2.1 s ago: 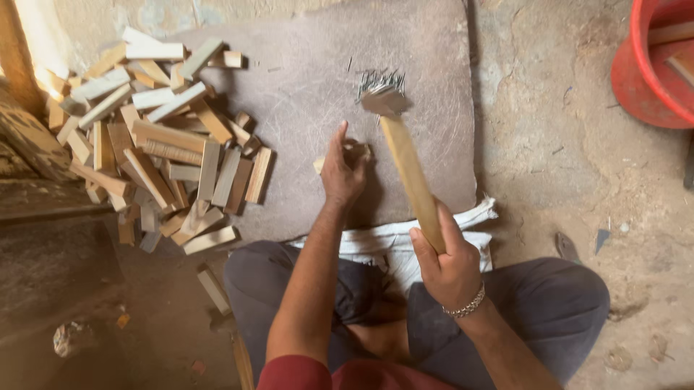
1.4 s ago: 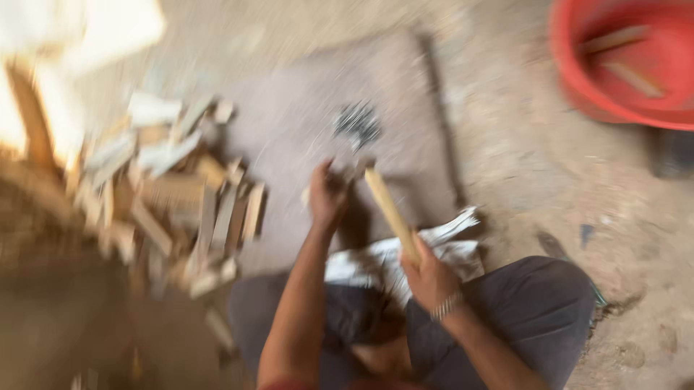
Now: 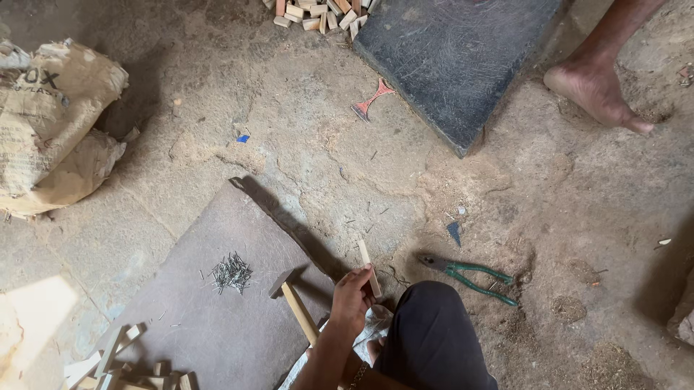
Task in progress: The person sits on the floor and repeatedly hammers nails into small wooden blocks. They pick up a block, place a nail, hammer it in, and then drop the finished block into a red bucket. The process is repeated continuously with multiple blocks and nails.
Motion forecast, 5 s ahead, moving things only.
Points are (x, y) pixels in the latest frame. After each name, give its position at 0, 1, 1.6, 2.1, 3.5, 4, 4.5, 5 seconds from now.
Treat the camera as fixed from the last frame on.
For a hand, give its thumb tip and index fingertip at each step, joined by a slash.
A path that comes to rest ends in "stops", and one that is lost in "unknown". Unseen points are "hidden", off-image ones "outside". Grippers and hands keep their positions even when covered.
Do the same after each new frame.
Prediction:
hammer with wooden handle: (299, 310) (299, 293) (294, 312) (297, 311) (295, 310) (298, 312) (281, 325) (292, 329)
pale wooden block: (369, 269) (399, 143) (359, 118) stops
light orange wooden block: outside outside outside (161, 387) (175, 359) stops
left hand: (369, 268)/(372, 272) (406, 140)/(412, 156) (244, 365)/(241, 368) (184, 387)/outside (240, 283)/(238, 285) (242, 277)/(240, 282) (227, 323)/(224, 325) (234, 333)/(235, 330)
right hand: (321, 355)/(318, 355) (327, 343)/(323, 347) (305, 355)/(313, 348) (306, 344)/(307, 336) (303, 344)/(301, 337) (306, 346)/(308, 339) (296, 364)/(302, 328) (303, 365)/(309, 356)

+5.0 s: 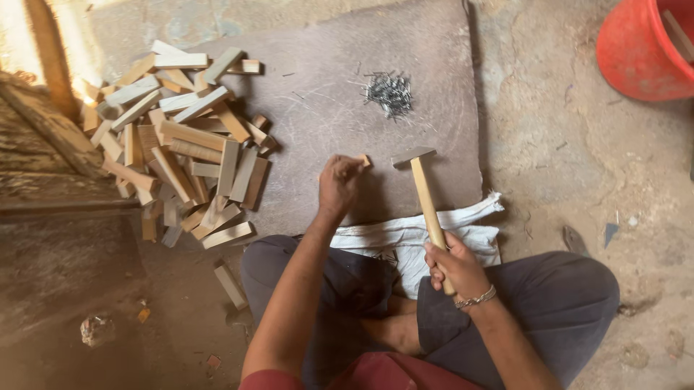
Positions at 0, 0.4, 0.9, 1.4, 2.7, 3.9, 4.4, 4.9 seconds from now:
hammer with wooden handle: (427, 206) (432, 209) (433, 207) (401, 183) (439, 201) (416, 194) (421, 208) (422, 207)
light orange wooden block: (354, 166) (352, 166) (347, 166) (340, 166) (354, 158) (354, 158) (344, 163) (343, 162)
left hand: (359, 165)/(361, 163) (362, 156)/(363, 150) (365, 155)/(368, 153) (370, 160)/(359, 136) (331, 159)/(316, 163) (353, 180)/(351, 172) (360, 149)/(360, 146) (360, 147)/(359, 144)
right hand: (426, 245)/(422, 236) (439, 238)/(424, 225) (434, 234)/(438, 204) (402, 229)/(412, 195) (432, 244)/(447, 212) (417, 236)/(425, 200) (419, 249)/(431, 213) (419, 246)/(431, 211)

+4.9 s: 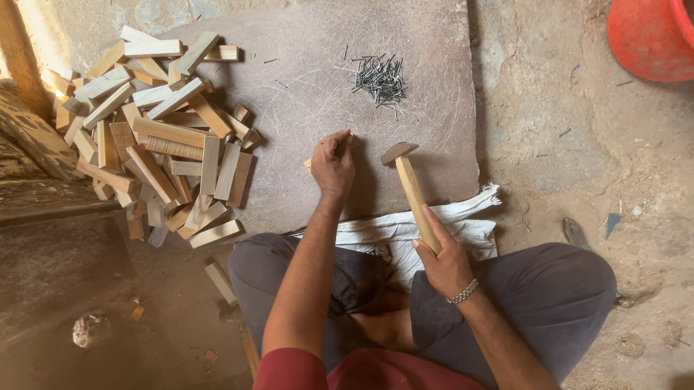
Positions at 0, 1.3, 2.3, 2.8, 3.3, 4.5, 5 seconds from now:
hammer with wooden handle: (415, 200) (405, 205) (414, 208) (404, 201) (401, 200) (435, 187) (432, 187)
light orange wooden block: (331, 155) (332, 150) outside hidden hidden hidden hidden
reddish brown wooden block: (241, 180) (241, 180) (241, 180) (235, 174) (229, 168) (327, 147) (321, 147)
cream wooden block: (210, 165) (210, 165) (210, 165) (204, 152) (202, 161) (227, 171) (227, 171)
left hand: (349, 138)/(347, 135) (350, 148)/(329, 117) (463, 151)/(454, 129) (238, 160)/(222, 159) (246, 155)/(238, 159) (356, 139)/(352, 134) (377, 111)/(372, 112)
right hand: (413, 242)/(425, 205) (409, 245)/(413, 207) (421, 238)/(430, 211) (404, 232)/(412, 197) (400, 230)/(409, 193) (424, 216)/(441, 187) (421, 214)/(438, 185)

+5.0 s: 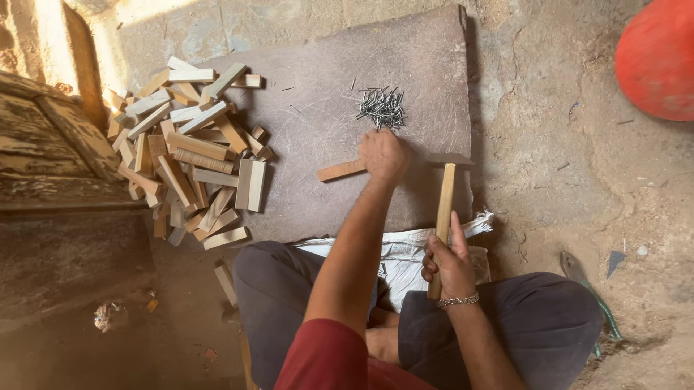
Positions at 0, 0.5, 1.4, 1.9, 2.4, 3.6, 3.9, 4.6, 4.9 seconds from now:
hammer with wooden handle: (445, 213) (437, 218) (436, 216) (415, 207) (391, 179) (432, 218) (436, 216) (432, 214) (427, 218)
reddish brown wooden block: (342, 170) (342, 170) (346, 167) (344, 170) (347, 170) (352, 178) (356, 175) (365, 169) (365, 169)
left hand: (397, 140)/(393, 141) (363, 212)/(364, 203) (367, 158)/(368, 154) (371, 161)/(369, 154) (376, 166)/(353, 135) (352, 187)/(349, 174) (373, 151)/(368, 147) (369, 133)/(369, 129) (363, 167)/(364, 162)
right hand: (432, 238)/(452, 213) (425, 245)/(444, 215) (424, 246)/(444, 216) (409, 244)/(424, 210) (394, 225)/(405, 191) (421, 254)/(441, 223) (423, 252)/(445, 221) (421, 252)/(440, 220) (416, 253)/(435, 220)

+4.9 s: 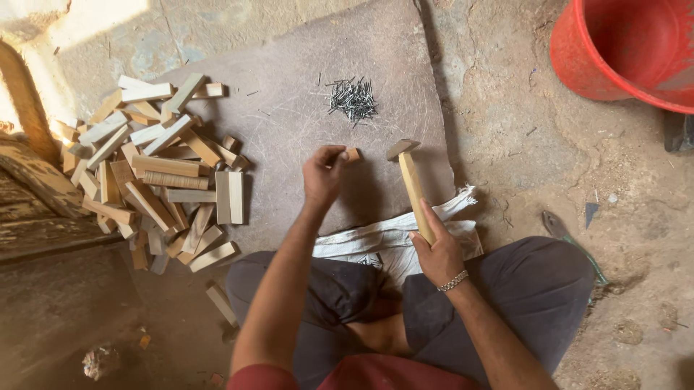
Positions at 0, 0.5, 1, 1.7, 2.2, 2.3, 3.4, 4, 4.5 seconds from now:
hammer with wooden handle: (415, 195) (418, 192) (403, 179) (382, 169) (406, 211) (404, 212) (411, 202) (412, 198) (417, 200)
reddish brown wooden block: (346, 157) (332, 161) (332, 154) (343, 159) (325, 162) (320, 164) hidden hidden (642, 36)
cream wooden block: (236, 197) (236, 197) (236, 197) (236, 197) (236, 197) (236, 197) (232, 189) (288, 176) (333, 161)
left hand: (344, 154)/(343, 149) (353, 146)/(353, 145) (355, 149)/(352, 136) (357, 160)/(337, 121) (331, 163)/(327, 154) (326, 168)/(319, 163) (254, 200)/(242, 197) (279, 188)/(283, 188) (330, 138)/(324, 137)
right hand: (409, 232)/(424, 196) (411, 231)/(428, 198) (404, 225)/(415, 188) (385, 210)/(393, 177) (404, 245)/(416, 211) (400, 244)/(412, 210) (409, 232)/(419, 199) (408, 230)/(420, 196) (412, 230)/(423, 195)

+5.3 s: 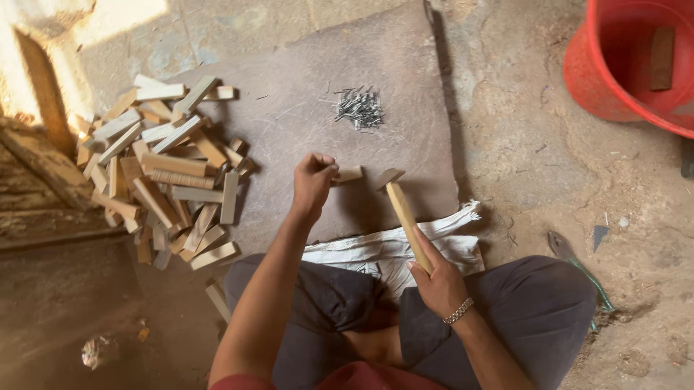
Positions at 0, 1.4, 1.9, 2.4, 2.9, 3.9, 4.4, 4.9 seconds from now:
hammer with wooden handle: (407, 222) (412, 230) (386, 191) (398, 197) (418, 222) (429, 206) (425, 209) (408, 218)
cream wooden block: (343, 175) (339, 179) (338, 176) (346, 178) (330, 168) (339, 176) stops
left hand: (335, 166)/(333, 163) (354, 162)/(357, 156) (361, 165)/(341, 140) (363, 171)/(338, 139) (335, 162)/(322, 148) (361, 135)/(361, 136) (351, 144)/(352, 140) (365, 143)/(360, 143)
right hand: (409, 262)/(418, 225) (409, 267)/(422, 230) (386, 236)/(395, 202) (392, 233)/(400, 206) (414, 261)/(428, 225) (422, 245)/(438, 210) (416, 247)/(434, 210) (405, 256)/(417, 219)

